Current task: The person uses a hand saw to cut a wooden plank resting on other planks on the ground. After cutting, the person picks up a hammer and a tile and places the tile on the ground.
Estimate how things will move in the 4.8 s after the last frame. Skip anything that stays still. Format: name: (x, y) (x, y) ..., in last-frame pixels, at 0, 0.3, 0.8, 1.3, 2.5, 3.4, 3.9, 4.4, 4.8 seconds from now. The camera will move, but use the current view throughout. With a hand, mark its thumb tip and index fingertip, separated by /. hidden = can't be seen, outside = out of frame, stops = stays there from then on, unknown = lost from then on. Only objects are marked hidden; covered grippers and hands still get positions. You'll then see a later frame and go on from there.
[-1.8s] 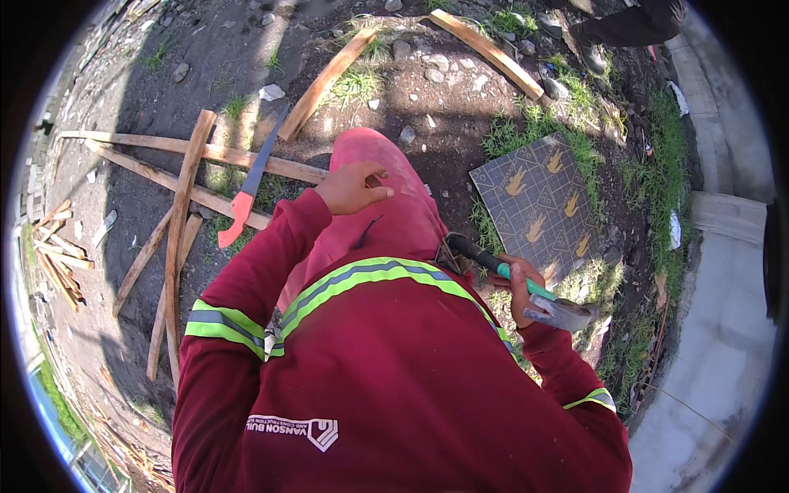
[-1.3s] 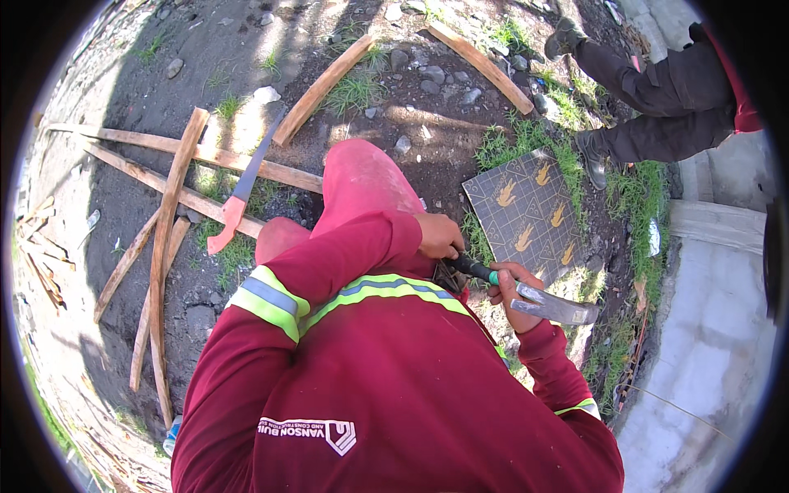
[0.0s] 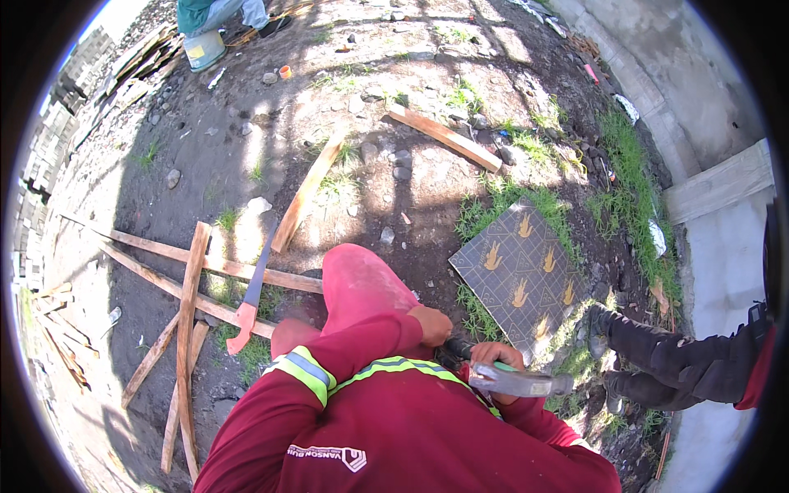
claw hammer with green and black handle: (493, 366) (551, 284) (460, 273) (450, 265) (450, 280) (445, 292) (442, 298) stops
short wooden plank: (307, 189) (307, 189) (307, 189) (307, 189) (307, 189) (307, 196) (324, 143) (380, 207) (369, 208)
left hand: (441, 338)/(438, 336) (437, 323)/(435, 318) (273, 320)/(271, 319) (313, 278)/(310, 274) (328, 273)/(323, 274) (326, 277)/(318, 280) (322, 281)/(316, 283) stops
right hand: (483, 363)/(486, 368) (556, 254)/(555, 257) (465, 285)/(473, 282) (470, 275)/(471, 261) (464, 301)/(472, 291) (316, 199)/(303, 191) (349, 172)/(359, 155) (371, 206)/(393, 209) (378, 207)/(399, 202)

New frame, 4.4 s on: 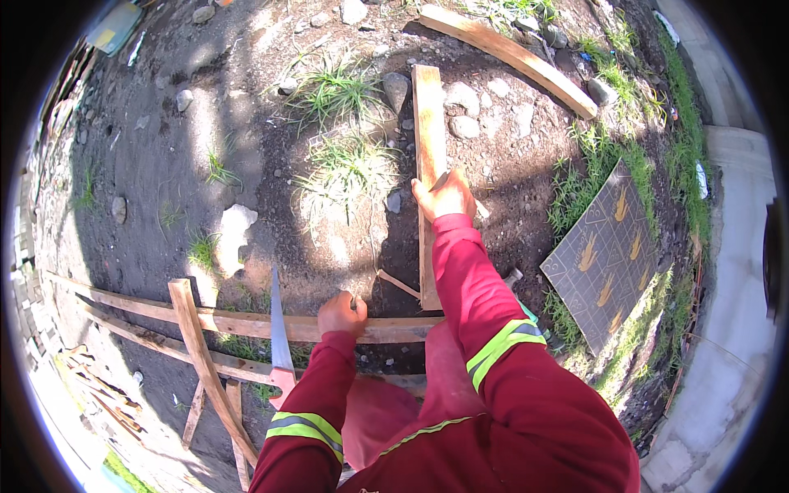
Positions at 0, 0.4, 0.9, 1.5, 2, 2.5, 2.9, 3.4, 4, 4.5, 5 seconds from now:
short wooden plank: (432, 185) (412, 184) (412, 184) (412, 184) (412, 184) (412, 184) (412, 184) (412, 184) (412, 184) (412, 184) (412, 202)
short wooden plank: (518, 55) (518, 55) (518, 55) (495, 49) (541, 116) (546, 68) stops
dark square tile board with yellow crocodile logos: (604, 256) (604, 256) (604, 256) (604, 256) (604, 256) (599, 255) (599, 255) (610, 218) (522, 157) (493, 167) (500, 169)
left hand: (358, 300)/(351, 303) (357, 301)/(349, 303) (397, 247)/(369, 225) (426, 204)/(408, 173) (423, 204)/(406, 173) (402, 218)/(375, 188) (312, 321)/(294, 305) (389, 305)/(382, 293) (362, 309)/(358, 300) (409, 292)/(383, 266) (420, 297)/(400, 271)
right hand: (417, 183)/(450, 181) (427, 183)/(456, 168) (557, 158)/(576, 151) (555, 95)/(563, 75) (543, 195)/(562, 198) (585, 304)/(574, 315) (594, 318)/(583, 314) (630, 297)/(624, 286) (628, 187)/(616, 195) (577, 204)/(586, 209) (573, 227)/(592, 219)

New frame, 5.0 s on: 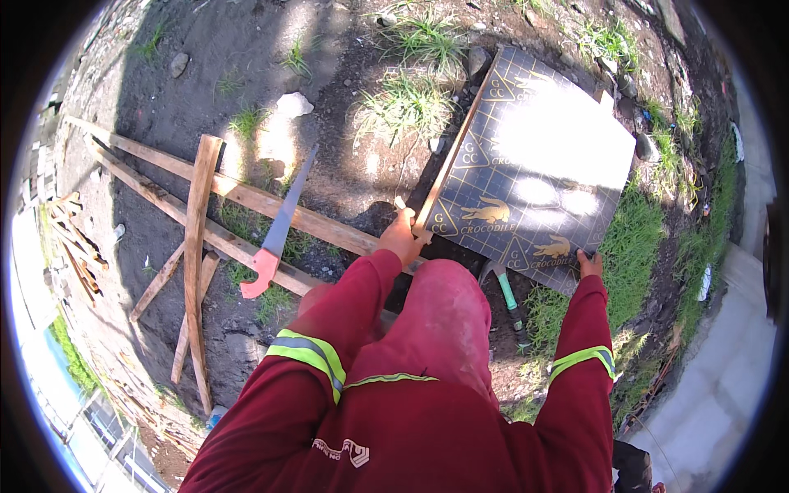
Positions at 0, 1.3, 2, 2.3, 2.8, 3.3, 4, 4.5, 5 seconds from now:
claw hammer with green and black handle: (508, 293) (508, 293) (509, 293) (514, 299) (538, 310) (530, 160) (536, 204) (516, 324) (508, 325)
short wooden plank: (451, 154) (457, 146) (459, 132) (459, 132) (459, 132) (459, 132) (470, 121) stops
dark square tile board with yellow crocodile logos: (533, 173) (534, 173) (523, 170) (526, 168) (525, 162) (520, 168) (536, 157) (543, 152) (542, 150)
left hand: (423, 239)/(415, 209) (430, 238)/(428, 211) (431, 238)/(432, 210) (448, 222)/(434, 203) (449, 220)/(437, 211) (449, 222)/(438, 209) (489, 160)/(462, 139) (480, 165)/(452, 144) (483, 166)/(454, 145)
right hand: (576, 248)/(594, 251) (574, 259)/(593, 258) (505, 320)/(521, 310) (519, 318)/(531, 307) (546, 325)/(546, 331) (543, 181)/(557, 186) (536, 245)/(541, 250) (498, 356)/(507, 358) (496, 352)/(504, 352)

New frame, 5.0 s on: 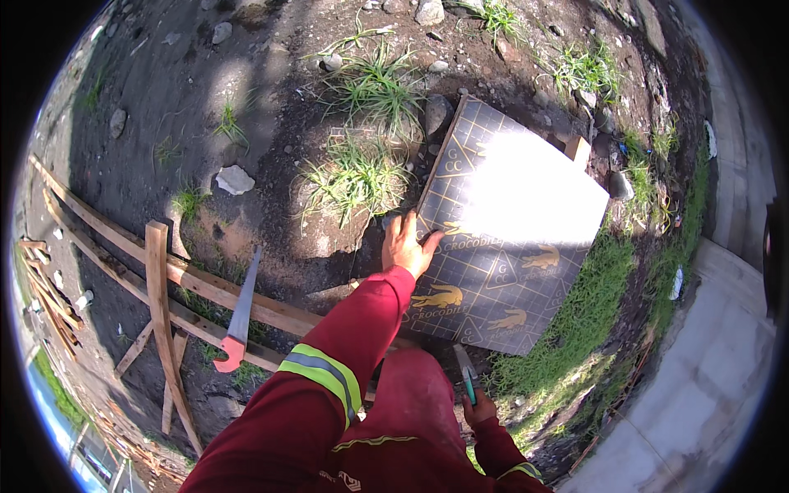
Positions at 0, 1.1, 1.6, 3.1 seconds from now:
claw hammer with green and black handle: (470, 388) (462, 385) (455, 377) (531, 138)
dark square tile board with yellow crocodile logos: (505, 227) (493, 252) (492, 253) (503, 228)
left hand: (441, 235)/(410, 210) (430, 223)/(405, 199) (432, 223)/(408, 197) (425, 236)/(401, 214)
right hand: (462, 400)/(470, 398) (456, 396)/(460, 396) (446, 386)/(452, 386) (506, 138)/(509, 149)

